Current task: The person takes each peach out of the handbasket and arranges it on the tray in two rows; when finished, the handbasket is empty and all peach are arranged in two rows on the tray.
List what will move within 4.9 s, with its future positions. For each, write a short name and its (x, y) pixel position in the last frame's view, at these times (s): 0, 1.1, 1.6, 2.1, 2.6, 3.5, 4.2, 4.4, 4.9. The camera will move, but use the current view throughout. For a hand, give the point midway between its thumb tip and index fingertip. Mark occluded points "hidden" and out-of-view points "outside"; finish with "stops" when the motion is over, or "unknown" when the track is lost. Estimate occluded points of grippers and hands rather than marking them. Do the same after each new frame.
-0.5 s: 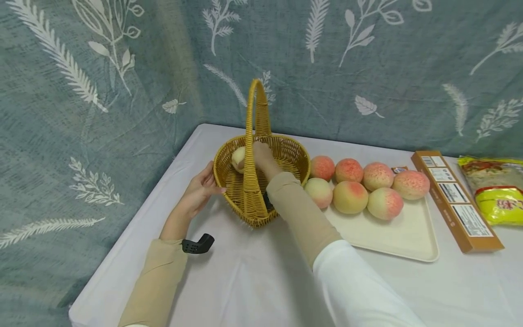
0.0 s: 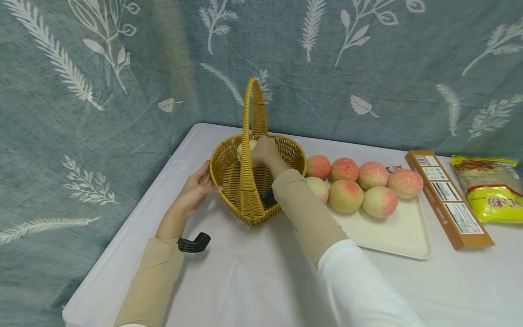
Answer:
pale yellow peach: (249, 153) (281, 143) (313, 160) (353, 175) (406, 188) (421, 205) (416, 208) stops
right hand: (241, 156) (272, 140) (304, 158) (345, 171) (395, 184) (410, 201) (403, 205) stops

